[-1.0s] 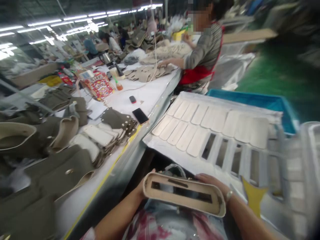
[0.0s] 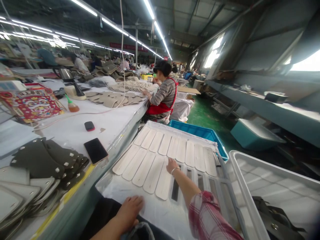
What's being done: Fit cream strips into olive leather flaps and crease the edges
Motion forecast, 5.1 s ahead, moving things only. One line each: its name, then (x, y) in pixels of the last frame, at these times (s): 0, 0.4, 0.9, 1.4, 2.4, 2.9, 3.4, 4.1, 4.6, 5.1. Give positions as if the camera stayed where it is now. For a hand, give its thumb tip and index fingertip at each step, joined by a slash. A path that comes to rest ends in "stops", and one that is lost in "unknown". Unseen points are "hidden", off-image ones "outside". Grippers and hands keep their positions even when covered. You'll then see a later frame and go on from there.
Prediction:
cream oval strip: (165, 180) (165, 180) (167, 180) (165, 164) hidden outside hidden hidden outside outside
left hand: (135, 222)/(145, 202) (138, 224)/(145, 202) (136, 224)/(145, 202) (128, 177)/(134, 171) unknown
right hand: (165, 164)/(167, 160) (165, 162)/(167, 158) (174, 160)/(175, 161) (185, 146)/(183, 147) outside outside outside outside outside outside

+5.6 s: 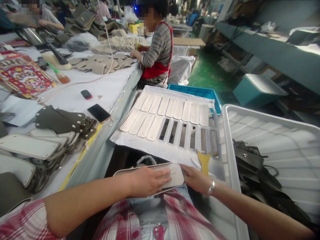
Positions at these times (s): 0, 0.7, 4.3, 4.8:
left hand: (162, 190)/(171, 180) (162, 190)/(169, 186) (113, 177)/(110, 190) (111, 181)/(109, 190)
right hand: (180, 175)/(171, 168) (182, 174)/(173, 166) (179, 175)/(183, 180) unknown

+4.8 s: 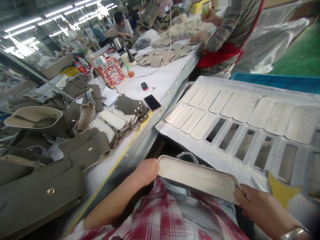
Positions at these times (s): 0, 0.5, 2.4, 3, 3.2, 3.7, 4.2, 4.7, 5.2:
olive leather bag body: (196, 187) (197, 188) (193, 182) (188, 182) (189, 183) (190, 180) (195, 187) (196, 180) (195, 180)
cream oval strip: (197, 178) (198, 178) (193, 177) (189, 177) (190, 178) (190, 177) (197, 178) stops
left hand: (158, 163)/(155, 169) (159, 162)/(157, 169) (164, 164)/(156, 170) (165, 167)/(155, 169) (164, 166)/(155, 170) (165, 165)/(156, 169) (162, 164)/(157, 166) (166, 165)/(164, 166) (180, 167)/(184, 154)

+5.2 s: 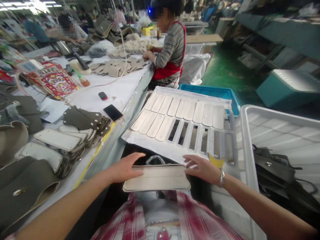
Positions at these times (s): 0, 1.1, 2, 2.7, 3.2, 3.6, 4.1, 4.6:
olive leather bag body: (157, 180) (160, 183) (162, 175) (154, 175) (153, 177) (157, 172) (153, 176) (155, 174)
cream oval strip: (157, 178) (162, 183) (160, 183) (154, 181) (154, 180) (157, 180) (153, 182) (154, 182)
left hand: (143, 173)/(146, 159) (166, 174)/(172, 169) (156, 174)/(164, 169) (133, 173)/(144, 169) (125, 177)/(135, 170) (133, 179)/(139, 172) (172, 195)/(171, 192) (170, 192)/(172, 192)
right hand: (185, 171)/(182, 161) (176, 169)/(174, 170) (177, 170)/(174, 169) (147, 167)/(141, 169) (132, 168)/(130, 170) (164, 167)/(160, 166) (185, 194)/(183, 193) (184, 191)/(184, 189)

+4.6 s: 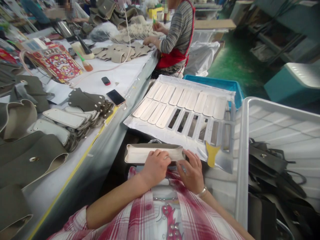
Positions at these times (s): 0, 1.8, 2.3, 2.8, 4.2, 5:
olive leather bag body: (154, 149) (150, 155) (146, 154) (149, 156) (156, 160) (154, 158)
cream oval strip: (153, 155) (150, 151) (146, 151) (149, 152) (156, 155) (154, 154)
yellow-handled scraper: (212, 153) (212, 153) (212, 153) (212, 153) hidden (186, 159)
left hand: (167, 163)/(168, 164) (129, 158)/(128, 158) (123, 156)/(125, 158) (123, 157)/(125, 146) (179, 159)/(186, 147) (177, 134)/(183, 150)
right hand: (179, 163)/(180, 162) (145, 155)/(141, 168) (132, 155)/(127, 169) (128, 155)/(121, 173) unknown

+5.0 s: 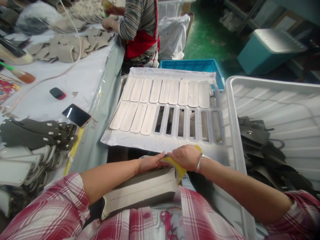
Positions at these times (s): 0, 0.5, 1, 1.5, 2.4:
olive leather bag body: (141, 196) (141, 201) (142, 200) (145, 198) (147, 199)
yellow-handled scraper: (181, 167) (182, 173) (182, 172) (183, 176) (196, 159)
left hand: (164, 151)/(175, 170) (168, 160)/(176, 169) (166, 162)/(169, 171) (167, 164)/(166, 173) (173, 171)/(170, 170)
right hand: (169, 153)/(178, 159) (170, 157)/(178, 163) (168, 158)/(175, 163) (169, 160)/(176, 165) (188, 147)/(191, 154)

